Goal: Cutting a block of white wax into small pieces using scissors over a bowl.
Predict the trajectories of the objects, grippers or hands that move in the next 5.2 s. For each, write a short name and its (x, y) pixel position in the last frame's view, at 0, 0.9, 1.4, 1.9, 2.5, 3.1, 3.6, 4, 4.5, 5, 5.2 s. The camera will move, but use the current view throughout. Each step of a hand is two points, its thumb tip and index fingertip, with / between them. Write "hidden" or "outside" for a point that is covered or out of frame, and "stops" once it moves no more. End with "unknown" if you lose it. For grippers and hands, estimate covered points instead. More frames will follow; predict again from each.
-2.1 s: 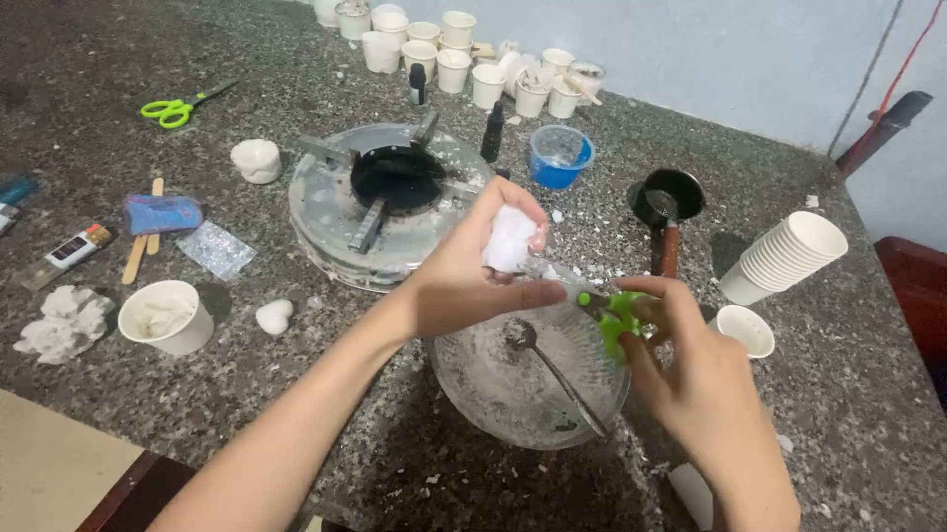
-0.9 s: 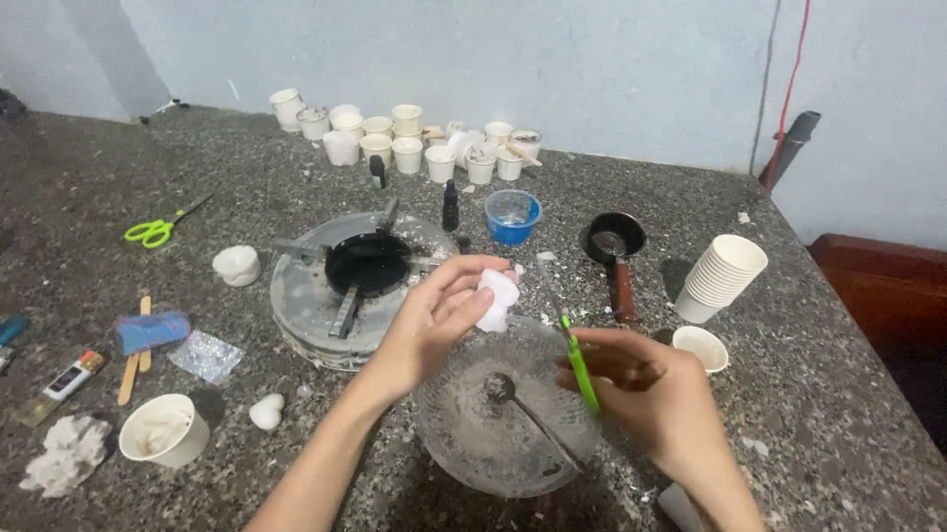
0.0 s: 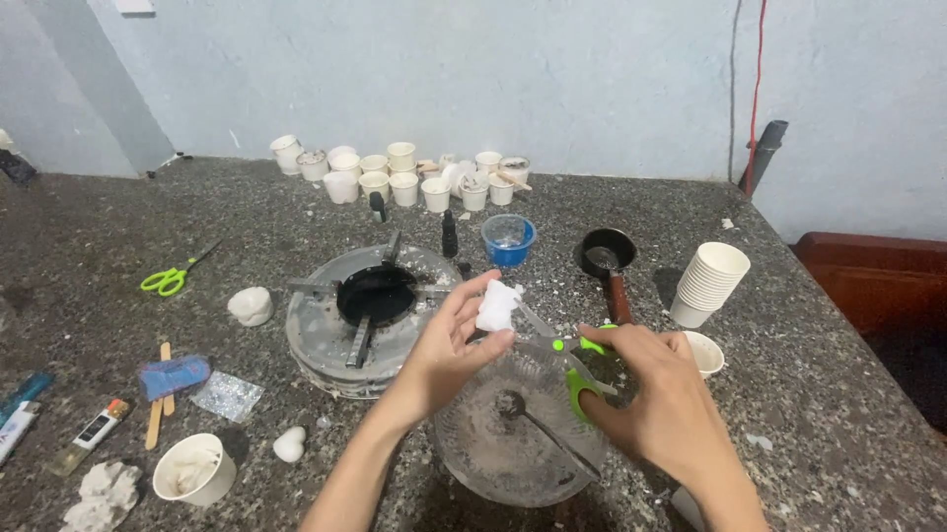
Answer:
white wax block: (497, 306) (489, 322) (490, 330) (479, 333) (479, 336) (471, 336) (478, 335) (472, 337) (469, 340) (470, 337) (480, 337)
green-handled scissors: (562, 346) (552, 353) (548, 355) (544, 355) (546, 357) (541, 364) (542, 358) (540, 365) (541, 372) (541, 365) (546, 362)
left hand: (518, 334)/(497, 272) (514, 360)/(513, 278) (526, 341)/(517, 292) (516, 340)/(505, 322) (518, 345)/(500, 325) (515, 356)/(497, 325) (517, 343)/(503, 325) (516, 354)/(496, 325) (520, 362)/(493, 331) (519, 354)/(496, 322) (526, 362)/(503, 319)
right hand: (583, 399)/(581, 336) (568, 404)/(562, 335) (568, 405)/(558, 342) (566, 397)/(557, 340) (567, 395)/(559, 344) (560, 402)/(548, 356) (563, 400)/(560, 344) (565, 405)/(556, 352) (561, 414)/(551, 364) (558, 411)/(555, 355) (570, 409)/(560, 346)

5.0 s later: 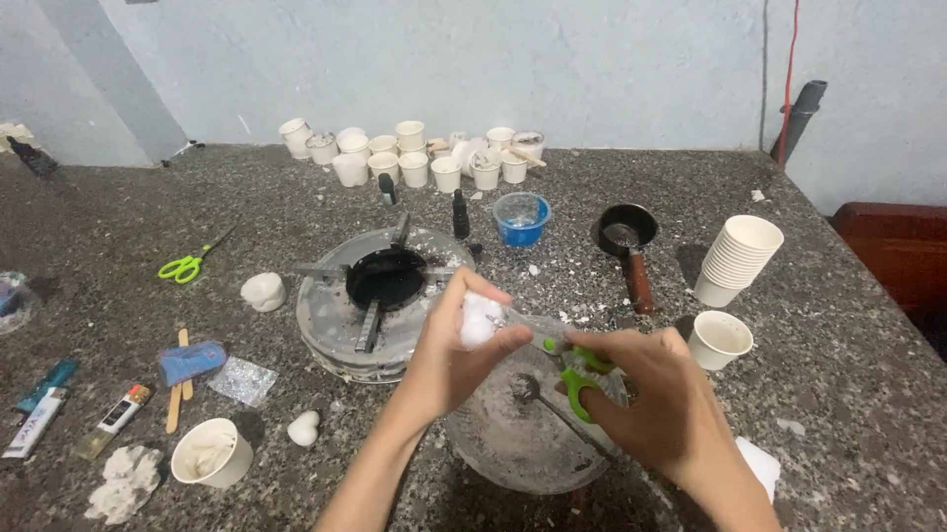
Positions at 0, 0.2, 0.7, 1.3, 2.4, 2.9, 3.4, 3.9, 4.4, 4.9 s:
right hand: (573, 394)/(569, 337) (586, 392)/(575, 327) (586, 385)/(576, 332) (574, 390)/(570, 342) (596, 390)/(581, 318) (584, 392)/(578, 322) (592, 387)/(578, 327) (594, 394)/(576, 331) (594, 386)/(568, 334) (591, 388)/(577, 328)

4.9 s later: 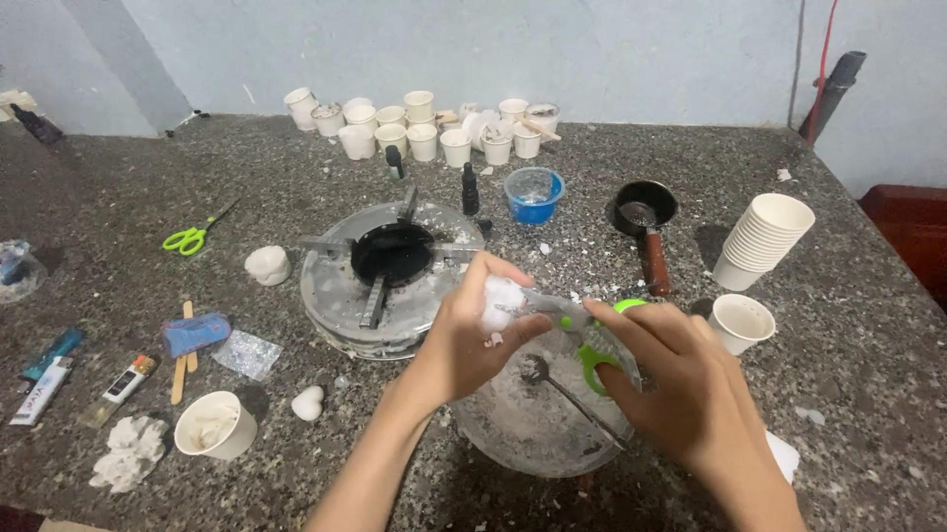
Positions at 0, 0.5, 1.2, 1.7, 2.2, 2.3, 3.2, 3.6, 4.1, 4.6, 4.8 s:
left hand: (550, 327)/(527, 288) (540, 328)/(517, 298) (569, 363)/(536, 270) (527, 329)/(524, 253) (557, 326)/(538, 271) (557, 324)/(533, 277) (552, 330)/(524, 292) (548, 333)/(523, 291) (547, 323)/(519, 301) (557, 332)/(529, 275) (557, 329)/(528, 274)
right hand: (604, 371)/(592, 309) (608, 365)/(586, 315) (602, 375)/(591, 296) (609, 368)/(600, 293) (599, 372)/(588, 304) (599, 373)/(587, 305) (614, 369)/(597, 309) (607, 374)/(593, 313) (607, 373)/(586, 315) (594, 377)/(587, 301) (588, 386)/(586, 300)

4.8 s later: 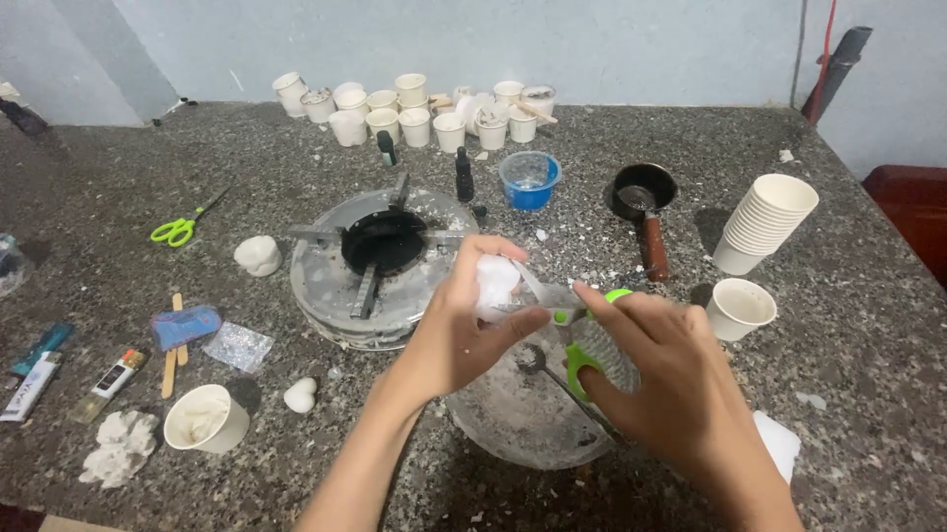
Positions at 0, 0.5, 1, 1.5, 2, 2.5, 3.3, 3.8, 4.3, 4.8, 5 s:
white wax block: (497, 285) (497, 291) (493, 295) (491, 298) (478, 298) (494, 287) (503, 292) (493, 296) (480, 295) (482, 292) (485, 284)
left hand: (551, 318)/(521, 261) (544, 316)/(522, 272) (546, 326)/(521, 278) (544, 327)/(518, 286) (530, 312)/(509, 293) (555, 337)/(519, 255) (540, 322)/(527, 275) (540, 327)/(519, 288) (539, 322)/(512, 289) (541, 324)/(512, 284) (545, 317)/(505, 255)
right hand: (584, 375)/(581, 287) (588, 366)/(580, 294) (593, 373)/(582, 296) (590, 373)/(575, 304) (590, 370)/(567, 311) (594, 365)/(585, 295) (593, 373)/(585, 290) (592, 368)/(582, 294) stops

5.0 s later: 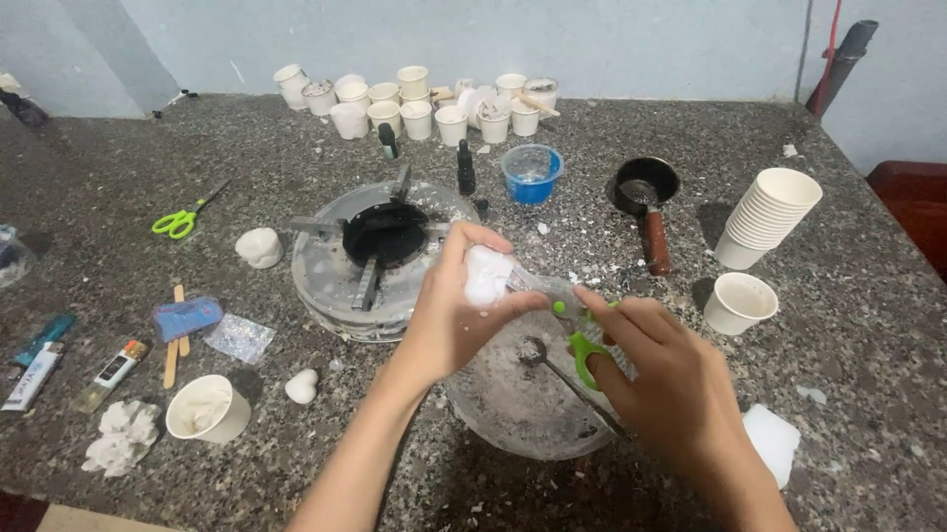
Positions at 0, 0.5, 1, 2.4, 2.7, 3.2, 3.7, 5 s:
white wax block: (487, 275) (489, 276) (492, 284) (500, 285) (503, 287) (498, 292) (489, 288) (482, 291)
green-handled scissors: (564, 310) (567, 310) (562, 317) (568, 322) (567, 324) (564, 323) (564, 322) (564, 336)
left hand: (546, 308)/(506, 246) (544, 304)/(524, 242) (546, 313)/(527, 276) (556, 330)/(527, 249) (554, 328)/(524, 268) (550, 323)/(521, 280) (539, 319)/(515, 279) (547, 319)/(514, 292)
right hand: (597, 354)/(581, 291) (603, 353)/(584, 297) (589, 359)/(576, 299) (593, 372)/(582, 293) (590, 375)/(580, 291) (587, 370)/(576, 296) (591, 358)/(575, 302) (573, 389)/(568, 319)

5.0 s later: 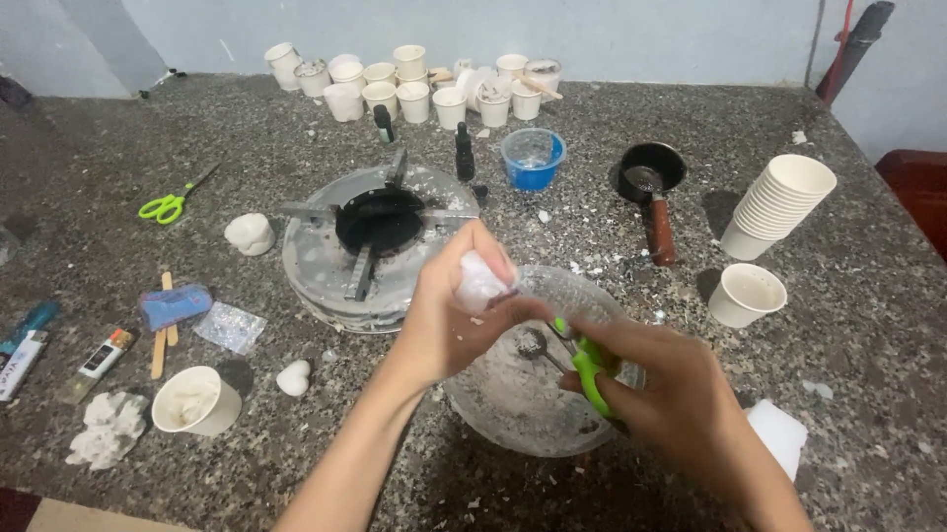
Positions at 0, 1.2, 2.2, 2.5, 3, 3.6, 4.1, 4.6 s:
white wax block: (479, 282) (503, 271) (504, 275) (502, 277) (494, 277) stops
left hand: (547, 312)/(514, 284) (553, 315)/(535, 245) (551, 319)/(533, 262) (551, 319)/(530, 262) (552, 320)/(521, 269) stops
right hand: (574, 384)/(569, 312) (584, 367)/(581, 287) (587, 367)/(577, 293) (589, 363)/(577, 291) (583, 354)/(574, 299) (585, 359)/(575, 307) (590, 360)/(579, 311) (581, 380)/(577, 316)

